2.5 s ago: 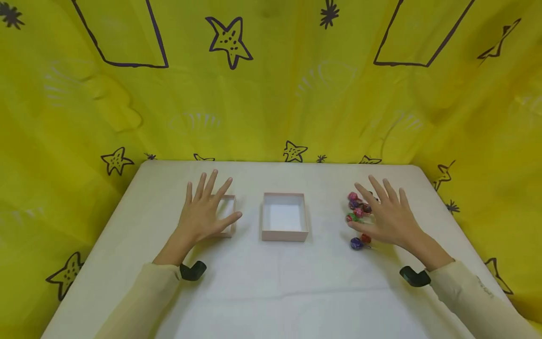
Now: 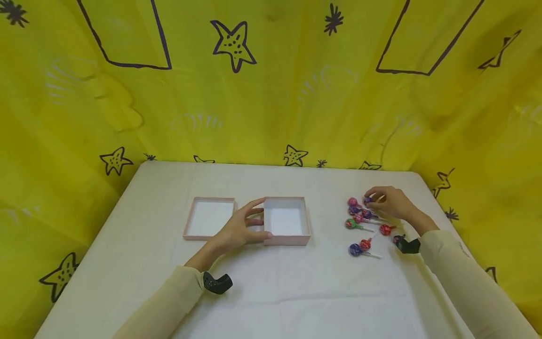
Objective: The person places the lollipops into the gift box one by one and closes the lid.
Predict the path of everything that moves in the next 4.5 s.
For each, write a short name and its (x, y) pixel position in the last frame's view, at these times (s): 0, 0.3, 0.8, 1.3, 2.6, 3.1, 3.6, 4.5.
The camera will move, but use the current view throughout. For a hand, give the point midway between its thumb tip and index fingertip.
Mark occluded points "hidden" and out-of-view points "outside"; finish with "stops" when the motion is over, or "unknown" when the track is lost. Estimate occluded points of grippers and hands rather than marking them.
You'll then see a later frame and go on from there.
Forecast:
purple lollipop: (368, 201) (368, 201) (370, 197) (358, 190) (318, 193) (310, 196) (287, 206) (276, 222)
right hand: (371, 203) (371, 203) (373, 200) (362, 194) (322, 197) (313, 200) (290, 209) (279, 225)

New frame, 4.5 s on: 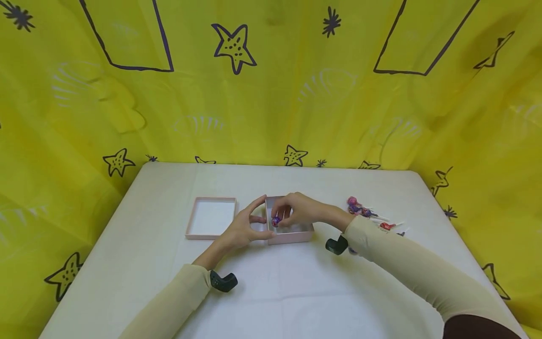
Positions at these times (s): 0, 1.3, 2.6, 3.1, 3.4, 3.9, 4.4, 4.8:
purple lollipop: (276, 220) (276, 228) stops
right hand: (280, 224) (278, 235) (284, 228) (302, 217) (318, 214) (347, 226) (356, 240) (358, 245)

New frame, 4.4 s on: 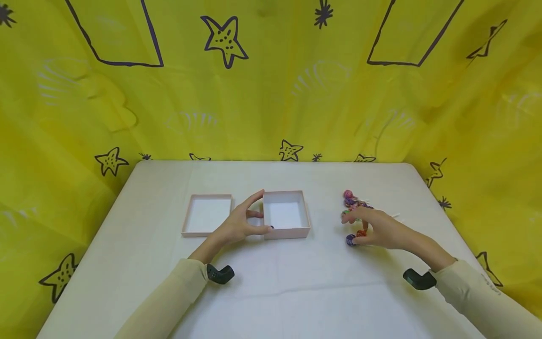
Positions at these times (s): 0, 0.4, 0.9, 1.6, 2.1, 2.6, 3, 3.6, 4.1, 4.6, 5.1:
blue-purple lollipop: (351, 240) (351, 240) (352, 239) (352, 239) (353, 237) (353, 224) (347, 214) (331, 190) (315, 177) (297, 183) (275, 201)
right hand: (352, 233) (354, 239) (355, 243) (356, 244) (356, 242) (356, 228) (351, 216) (334, 194) (319, 181) (301, 186) (279, 203)

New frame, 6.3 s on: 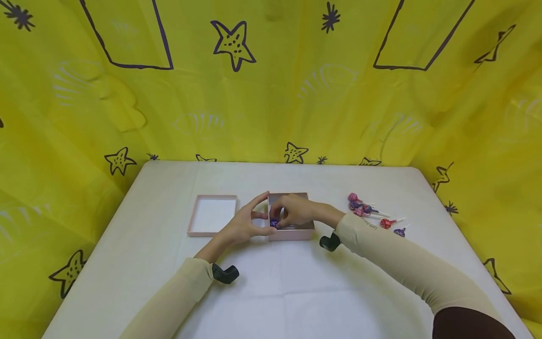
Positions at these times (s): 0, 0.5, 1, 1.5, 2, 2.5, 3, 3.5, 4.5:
right hand: (278, 226) (278, 226) (279, 225) (286, 216) (300, 204) (318, 201) (349, 206) (384, 216) (402, 236)

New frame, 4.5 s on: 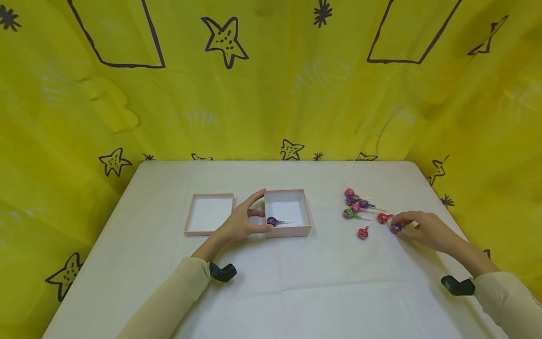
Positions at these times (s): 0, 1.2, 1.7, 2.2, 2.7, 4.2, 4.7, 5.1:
purple and pink lollipop: (395, 228) (396, 228) (396, 229) (395, 212) (389, 185) (313, 168) (289, 179) (280, 192)
right hand: (399, 230) (399, 231) (399, 232) (400, 215) (394, 189) (317, 172) (292, 183) (283, 195)

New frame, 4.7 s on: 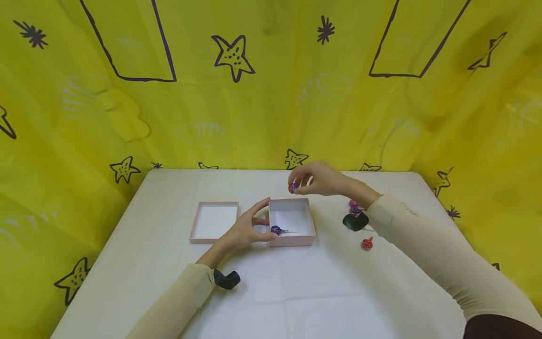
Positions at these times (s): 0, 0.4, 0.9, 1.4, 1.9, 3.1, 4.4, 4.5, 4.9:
purple and pink lollipop: (293, 187) (284, 200) (278, 214) (275, 219) stops
right hand: (296, 191) (287, 203) (281, 217) (277, 222) (277, 222) (280, 221) (320, 204) (324, 208) (346, 221)

